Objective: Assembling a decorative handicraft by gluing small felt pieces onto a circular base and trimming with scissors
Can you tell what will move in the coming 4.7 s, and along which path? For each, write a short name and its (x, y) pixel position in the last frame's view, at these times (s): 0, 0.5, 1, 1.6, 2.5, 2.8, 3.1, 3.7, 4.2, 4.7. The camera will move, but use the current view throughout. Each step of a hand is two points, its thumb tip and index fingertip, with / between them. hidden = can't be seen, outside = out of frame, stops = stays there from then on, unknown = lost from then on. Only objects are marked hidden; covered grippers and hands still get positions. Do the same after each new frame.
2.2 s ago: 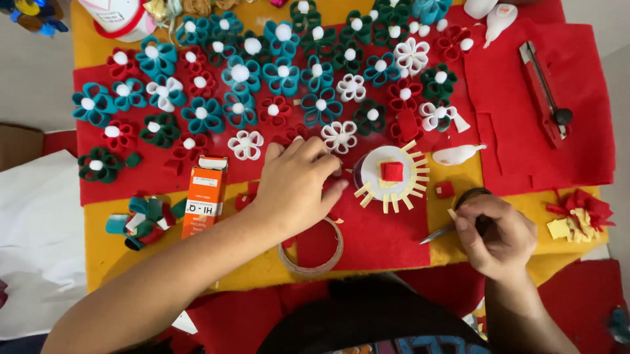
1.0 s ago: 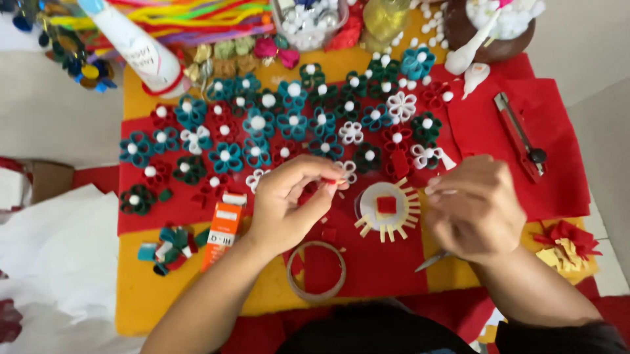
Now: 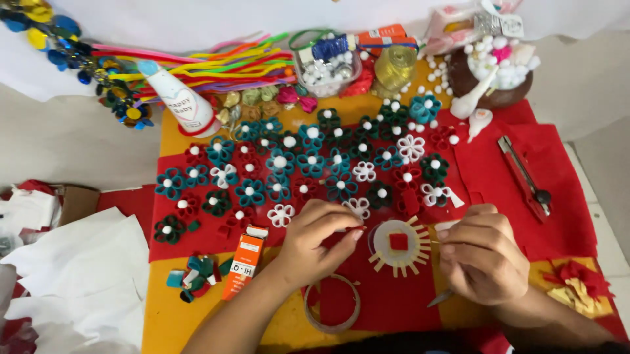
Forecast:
small red felt loop: (358, 228) (361, 232) (369, 244) (378, 258) (384, 274) (385, 271) (382, 268) (381, 263) (382, 271) (383, 273)
small cream tape strip: (434, 242) (438, 238) (441, 234) (404, 265) (399, 269) stops
left hand: (361, 229)/(360, 226) (360, 235)/(359, 229) (354, 232)/(361, 228) (383, 262)/(379, 258) (390, 276)/(382, 275) (388, 272)/(384, 270) (386, 268)/(381, 268) (387, 264)/(384, 260) (389, 270)/(384, 269) (389, 271)/(384, 272)
right hand: (444, 251)/(450, 250) (453, 238)/(467, 247) (448, 237)/(463, 244) (407, 276)/(416, 275) (407, 277)/(412, 279) (402, 268)/(409, 270) (408, 275)/(409, 278) (408, 275)/(414, 273) (398, 265)/(402, 264) (398, 266)/(404, 265)

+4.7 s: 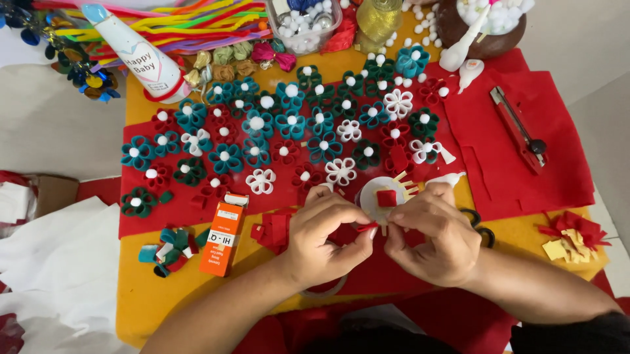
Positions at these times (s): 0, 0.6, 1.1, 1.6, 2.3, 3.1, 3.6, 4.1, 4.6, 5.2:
small red felt loop: (367, 227) (368, 227) (369, 224) (372, 221) (364, 218) (357, 197) (353, 191) (347, 195) (367, 209) (372, 219)
small cream tape strip: (382, 223) hidden hidden hidden (384, 222) (382, 221) (374, 226) (377, 216) (400, 221) (386, 220)
left hand: (373, 225)/(368, 225) (377, 225)/(371, 224) (377, 219)/(372, 219) (375, 219)/(376, 216) (370, 219)/(367, 211) (371, 227)/(366, 187) (370, 230)/(359, 182) (370, 223)/(356, 197) (363, 223)/(369, 218) (372, 223)/(372, 207)
right hand: (383, 221)/(389, 216) (382, 222)/(388, 215) (378, 229)/(391, 221) (381, 225)/(392, 220) (396, 222)/(401, 206) (393, 224)/(394, 230) (385, 227)/(388, 232) (394, 222)/(389, 200) (417, 215)/(412, 213) (387, 228)/(393, 219)

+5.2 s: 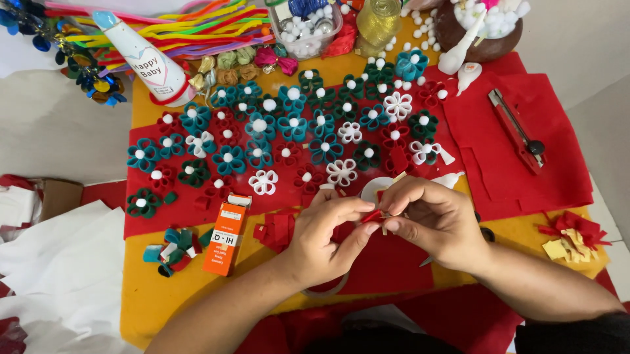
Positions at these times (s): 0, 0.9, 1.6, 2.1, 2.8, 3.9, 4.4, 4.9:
small red felt loop: (372, 216) (372, 216) (368, 215) (373, 218) (370, 217) (352, 205) (348, 198) (355, 200)
small cream tape strip: (386, 216) hidden (381, 217) hidden hidden (368, 200) (363, 194) (370, 199)
left hand: (372, 220)/(372, 204) (371, 219)/(373, 206) (368, 218)/(369, 206) (371, 221)/(373, 208) (371, 219)/(372, 211) (355, 209)/(351, 205) (354, 205)/(349, 194) (357, 206)/(357, 195)
right hand: (387, 225)/(393, 216) (385, 218)/(389, 212) (388, 230)/(393, 221) (385, 227)/(390, 219) (381, 226)/(388, 219) (407, 214)/(425, 194) (385, 209)/(387, 200) (451, 208)/(459, 203)

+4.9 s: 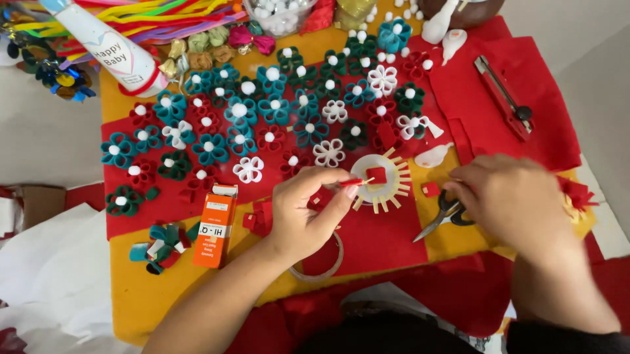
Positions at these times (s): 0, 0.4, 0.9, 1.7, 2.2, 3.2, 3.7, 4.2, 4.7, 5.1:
small red felt loop: (351, 183) (354, 191) (345, 182) (363, 204) (371, 215) (368, 216) (370, 218) (364, 209) (366, 210) (375, 206)
small red felt loop: (430, 189) (428, 192) (428, 217) (416, 206) (407, 200) (400, 202) (395, 212) (389, 211) (385, 212) (382, 210)
small cream tape strip: (367, 181) (371, 188) (359, 178) (378, 202) (387, 211) (382, 213) hidden hidden hidden hidden
left hand: (354, 189)/(354, 177) (357, 197)/(355, 187) (347, 188)/(346, 179) (365, 209)/(363, 203) (369, 215)/(368, 209) (368, 216)/(367, 212) (369, 219)/(368, 215) (363, 209)/(362, 205) (371, 209)/(363, 205) (368, 208)/(371, 202)
right hand: (449, 184)/(457, 178) (430, 192)/(432, 189) (449, 200)/(448, 190) (410, 210)/(415, 198) (403, 202)/(410, 197) (403, 206)/(407, 201) (398, 217)/(403, 212) (390, 219)/(396, 214) (386, 223)/(392, 214) (377, 222)/(386, 208)

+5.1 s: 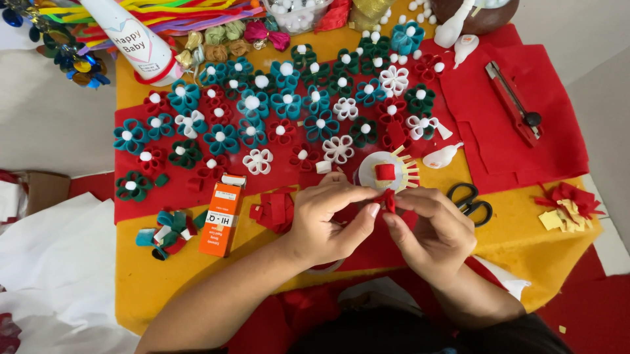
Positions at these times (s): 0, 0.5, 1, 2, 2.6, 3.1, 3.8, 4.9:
small red felt loop: (384, 199) (384, 199) (388, 199) (387, 206) (389, 207) (390, 209) (390, 209) (351, 168)
small red felt loop: (391, 203) (389, 200) (392, 200) (392, 208) (393, 209) (394, 211) (393, 211) (353, 171)
left hand: (377, 200)/(381, 193) (377, 201)/(383, 195) (380, 203)/(384, 198) (387, 207)/(387, 196) (389, 218)/(386, 200) (393, 220)/(387, 199) (386, 209)/(390, 203) (350, 174)/(352, 165)
right hand: (385, 215)/(395, 201) (384, 211)/(392, 202) (384, 211)/(393, 205) (395, 214)/(399, 196) (395, 208)/(399, 202) (395, 207)/(397, 201) (401, 209)/(401, 204) (444, 177)/(446, 176)

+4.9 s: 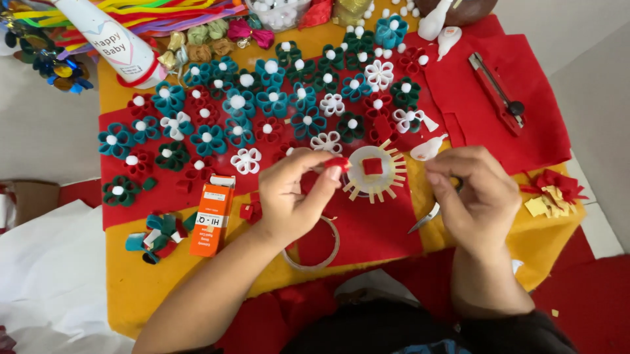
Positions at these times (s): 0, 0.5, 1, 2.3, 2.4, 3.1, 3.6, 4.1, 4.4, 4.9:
small red felt loop: (337, 162) (341, 168) (343, 166) (367, 173) stops
small red felt loop: (339, 165) (343, 170) (345, 168) (369, 175) stops
small red felt loop: (372, 166) (368, 165) (369, 175) (376, 189) (375, 188) (367, 190) (380, 221) (385, 217) (383, 227) (381, 232)
left hand: (336, 169)/(338, 159) (343, 171)/(341, 161) (344, 171)/(345, 161) (370, 193)/(368, 188) (368, 192)/(367, 186) (366, 195)/(357, 190) (379, 220)/(370, 220) (379, 227)/(372, 220) (377, 225)/(371, 219) (367, 250)/(373, 230)
right hand: (430, 168)/(432, 167) (371, 173)/(376, 155) (373, 184)/(374, 174) (380, 189)/(382, 176) (384, 188)/(385, 179) (392, 196)/(400, 194) (376, 232)/(390, 210) (380, 233)/(397, 203) (377, 244)/(395, 213) (369, 243)/(381, 221)

